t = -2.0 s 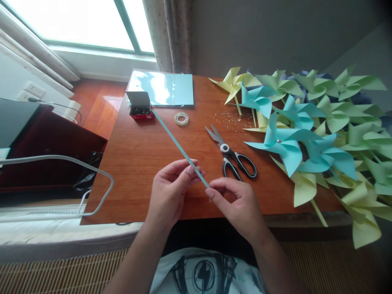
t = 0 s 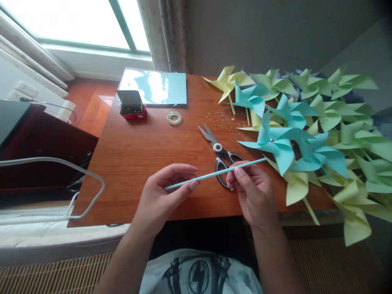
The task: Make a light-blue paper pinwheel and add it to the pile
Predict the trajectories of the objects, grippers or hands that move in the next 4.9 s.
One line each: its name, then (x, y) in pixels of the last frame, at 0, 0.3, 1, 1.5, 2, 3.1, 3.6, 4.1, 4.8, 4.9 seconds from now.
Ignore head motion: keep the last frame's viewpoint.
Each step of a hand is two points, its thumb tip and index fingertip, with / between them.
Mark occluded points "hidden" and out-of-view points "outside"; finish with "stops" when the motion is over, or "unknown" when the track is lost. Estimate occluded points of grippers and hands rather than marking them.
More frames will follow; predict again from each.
light-blue paper stick: (216, 174) (209, 174) (209, 172) (205, 166) (176, 146) (191, 154) (192, 153) (193, 156) (209, 147) (208, 147)
black and white scissors: (221, 153) (221, 153) (221, 153) (221, 153) (208, 171) (205, 188) (205, 186) (206, 184) (213, 176) (211, 176)
left hand: (199, 184)/(195, 173) (199, 177)/(197, 173) (203, 174)/(200, 172) (197, 170)/(195, 168) (165, 155)/(165, 151) (182, 162)/(180, 159) (184, 161)/(183, 158) (188, 162)/(186, 161) (185, 191)/(193, 188) (182, 188)/(186, 163)
right hand: (234, 168)/(232, 169) (229, 173)/(227, 173) (228, 173)/(226, 171) (224, 171)/(230, 161) (231, 208)/(209, 193) (198, 210)/(208, 200) (197, 208)/(206, 200) (199, 206)/(206, 196) (207, 198)/(217, 190) (207, 198)/(217, 189)

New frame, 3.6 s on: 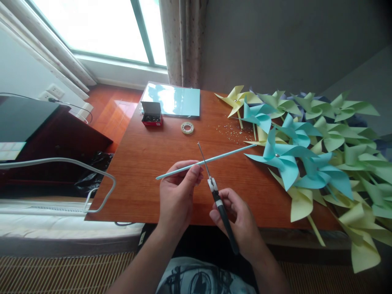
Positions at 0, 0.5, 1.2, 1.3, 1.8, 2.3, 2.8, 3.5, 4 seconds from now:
light-blue paper stick: (207, 161) (208, 164) (219, 157) (219, 157) (220, 161) (217, 163) (214, 160) (219, 154) (221, 158)
black and white scissors: (215, 192) (216, 191) (222, 184) (220, 184) (217, 188) (215, 186) (214, 184) (216, 181) (229, 181)
left hand: (201, 167)/(198, 164) (203, 168)/(201, 167) (199, 194)/(207, 192) (198, 191)/(204, 168) (208, 172)/(216, 164) (208, 171)/(215, 172) (207, 167)/(213, 171) (214, 174)/(218, 152) (194, 171)/(193, 165)
right hand: (207, 212)/(214, 206) (209, 211)/(215, 202) (216, 205)/(225, 197) (215, 204)/(225, 196) (220, 203)/(226, 194) (214, 200)/(224, 190) (216, 197)/(224, 188) (217, 195)/(226, 186) (223, 199)/(226, 195)

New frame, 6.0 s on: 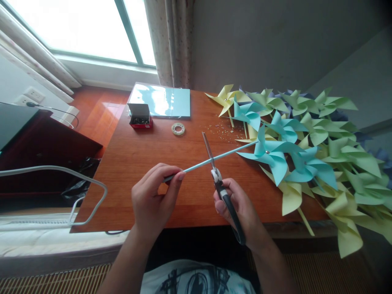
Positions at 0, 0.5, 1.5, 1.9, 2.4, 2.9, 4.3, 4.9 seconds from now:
light-blue paper stick: (210, 160) (211, 161) (208, 157) (215, 148) (189, 134) (163, 141) (232, 169) (231, 177)
short light-blue paper stick: hidden hidden hidden hidden hidden hidden (195, 181) (207, 185)
black and white scissors: (219, 181) (220, 182) (207, 180) (204, 180) (214, 173) (219, 164) (233, 166) (233, 166)
left hand: (182, 175)/(183, 177) (183, 176)/(183, 179) (200, 165)/(207, 163) (200, 163)/(207, 165) (181, 155)/(187, 157) (165, 159)/(169, 156) (213, 184)/(205, 157) (212, 177)/(212, 163)
right hand: (214, 201)/(217, 194) (212, 201)/(218, 194) (211, 193)/(217, 182) (210, 191)/(214, 187) (210, 187)/(224, 184) (222, 183)/(227, 174) (233, 167)/(228, 168) (232, 179)/(234, 176)

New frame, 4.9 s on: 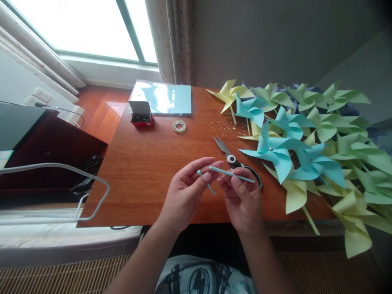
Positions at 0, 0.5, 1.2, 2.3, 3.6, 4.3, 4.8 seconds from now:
light-blue paper stick: (232, 174) (209, 178) (215, 176) (199, 176) (169, 142) stops
short light-blue paper stick: (206, 182) (197, 184) (207, 174) (194, 174) (163, 136) stops
left hand: (213, 175)/(212, 160) (214, 184)/(219, 168) (214, 184)/(215, 172) (202, 171)/(200, 164) unknown
right hand: (233, 177)/(235, 173) (207, 191)/(205, 182) (205, 187)/(198, 181) (200, 189)/(191, 195) (201, 194)/(194, 196) stops

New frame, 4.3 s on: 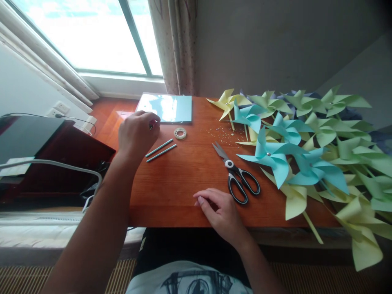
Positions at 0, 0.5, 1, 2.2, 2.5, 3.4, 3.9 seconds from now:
black and white scissors: (233, 169) (233, 169) (233, 169) (233, 160) stops
light-blue square paper sheet: hidden (181, 104) (183, 102) (182, 102) (181, 92) (190, 146) (197, 185)
stack of light-blue paper: (169, 108) (169, 104) (174, 100) (180, 110) (190, 110) stops
left hand: (161, 123)/(164, 124) (193, 123)/(189, 116) (185, 111)/(184, 113) (183, 106)/(181, 109) (178, 97)/(178, 100) unknown
right hand: (201, 199)/(193, 201) (201, 200)/(193, 201) (202, 199)/(194, 200) (238, 175)/(243, 169) (238, 173)/(243, 167) (239, 172)/(243, 167) (237, 188)/(233, 181)

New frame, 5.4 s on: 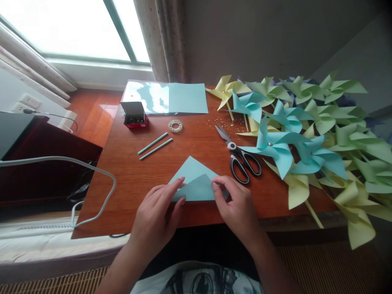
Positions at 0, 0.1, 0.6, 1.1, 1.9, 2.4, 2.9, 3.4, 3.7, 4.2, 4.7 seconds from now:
light-blue square paper sheet: (195, 182) (195, 181) (190, 176) (184, 178) (200, 190) (202, 194) (202, 199) (202, 198) (202, 197) (193, 177) (188, 168)
left hand: (180, 200)/(185, 181) (181, 199)/(185, 178) (204, 214)/(205, 188) (208, 212)/(202, 187) (191, 186)/(190, 168) (202, 180)/(200, 182) (202, 181)/(199, 183) (203, 180)/(199, 183) (201, 180)/(199, 183) (186, 165)/(187, 160) (204, 195)/(199, 174)
right hand: (216, 185)/(210, 186) (213, 180)/(208, 182) (205, 166)/(200, 163) (194, 166)/(184, 159) (203, 174)/(198, 171) (206, 177)/(204, 179) (205, 177)/(204, 180) (206, 177)/(204, 180) (206, 177)/(204, 179) (197, 160)/(193, 163) (196, 151)/(193, 154)

